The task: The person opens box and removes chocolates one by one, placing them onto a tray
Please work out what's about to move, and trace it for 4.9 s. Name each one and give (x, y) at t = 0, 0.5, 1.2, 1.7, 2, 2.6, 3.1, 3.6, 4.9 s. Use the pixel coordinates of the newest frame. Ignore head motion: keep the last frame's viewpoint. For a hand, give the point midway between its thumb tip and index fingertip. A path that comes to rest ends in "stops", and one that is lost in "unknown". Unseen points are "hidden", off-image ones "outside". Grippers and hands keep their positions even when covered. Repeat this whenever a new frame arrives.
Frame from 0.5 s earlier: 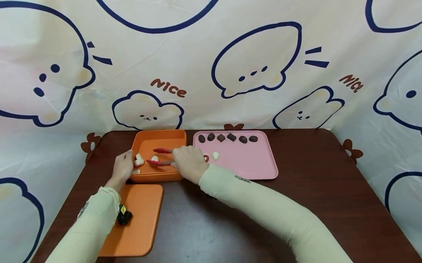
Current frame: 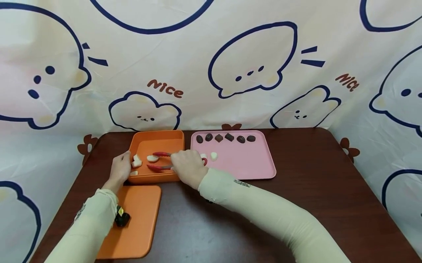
red-tipped metal tongs: (170, 161) (171, 163) (180, 158) (201, 154) (214, 155) (241, 162) (251, 167) (249, 167) (251, 161)
oval white chocolate: (152, 158) (152, 160) (153, 152) (172, 145) (185, 145) (213, 150) (224, 157) stops
right hand: (170, 166) (172, 168) (181, 164) (203, 162) (215, 161) (243, 169) (253, 173) (251, 171) (252, 168)

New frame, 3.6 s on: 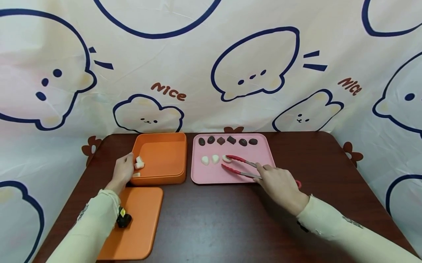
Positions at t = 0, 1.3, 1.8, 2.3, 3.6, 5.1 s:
red-tipped metal tongs: (251, 169) (253, 163) (241, 159) (224, 159) (185, 162) (159, 166)
right hand: (252, 173) (254, 171) (241, 167) (225, 165) (188, 167) (164, 170)

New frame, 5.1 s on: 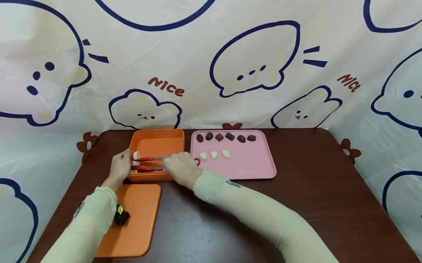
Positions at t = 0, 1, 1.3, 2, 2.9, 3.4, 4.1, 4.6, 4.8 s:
red-tipped metal tongs: (157, 164) (163, 163) (169, 162) (182, 161) (206, 161) (227, 162) (251, 164) (257, 166) (258, 168)
white chocolate piece: (136, 163) (139, 159) (143, 158) (155, 155) (179, 152) (199, 150) (224, 150) (233, 152) (234, 154)
right hand: (162, 168) (167, 166) (172, 165) (186, 165) (211, 165) (231, 167) (254, 169) (261, 173) (261, 174)

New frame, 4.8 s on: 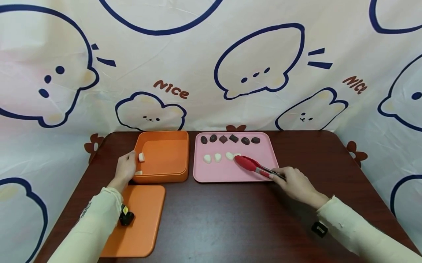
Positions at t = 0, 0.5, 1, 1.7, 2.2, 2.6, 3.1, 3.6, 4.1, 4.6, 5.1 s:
red-tipped metal tongs: (262, 169) (264, 166) (265, 163) (255, 159) (240, 158) (223, 156) (203, 158) (189, 160) (179, 161) (169, 162) (161, 159)
right hand: (265, 176) (268, 173) (268, 168) (258, 166) (243, 164) (227, 162) (209, 165) (195, 166) (183, 167) (170, 167) (162, 162)

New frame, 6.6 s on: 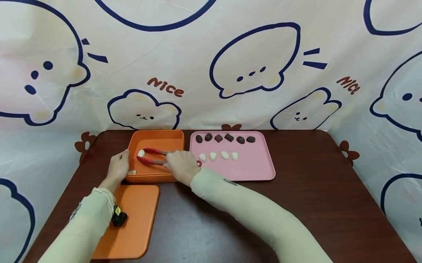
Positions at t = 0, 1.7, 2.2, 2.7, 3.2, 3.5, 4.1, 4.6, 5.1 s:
red-tipped metal tongs: (164, 159) (196, 163) (213, 165) (234, 161) (250, 163) (258, 163) (267, 165) (269, 168) (264, 164)
round white chocolate: (141, 153) (169, 153) (186, 153) (207, 148) (224, 149) (233, 149) (244, 152) stops
right hand: (164, 164) (200, 167) (218, 169) (239, 166) (256, 168) (264, 168) (272, 170) (272, 173) (269, 169)

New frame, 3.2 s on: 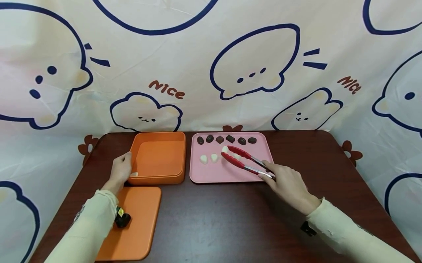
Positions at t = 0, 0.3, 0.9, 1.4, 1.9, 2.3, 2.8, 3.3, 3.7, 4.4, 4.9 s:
red-tipped metal tongs: (251, 164) (259, 164) (268, 166) (270, 169) (266, 165) (252, 164) (232, 165) (208, 162) (193, 159) (181, 158) (167, 165)
round white chocolate: (225, 150) (234, 150) (245, 153) stops
right hand: (257, 169) (265, 168) (273, 171) (274, 174) (270, 170) (259, 170) (238, 168) (213, 165) (197, 164) (181, 160) (167, 167)

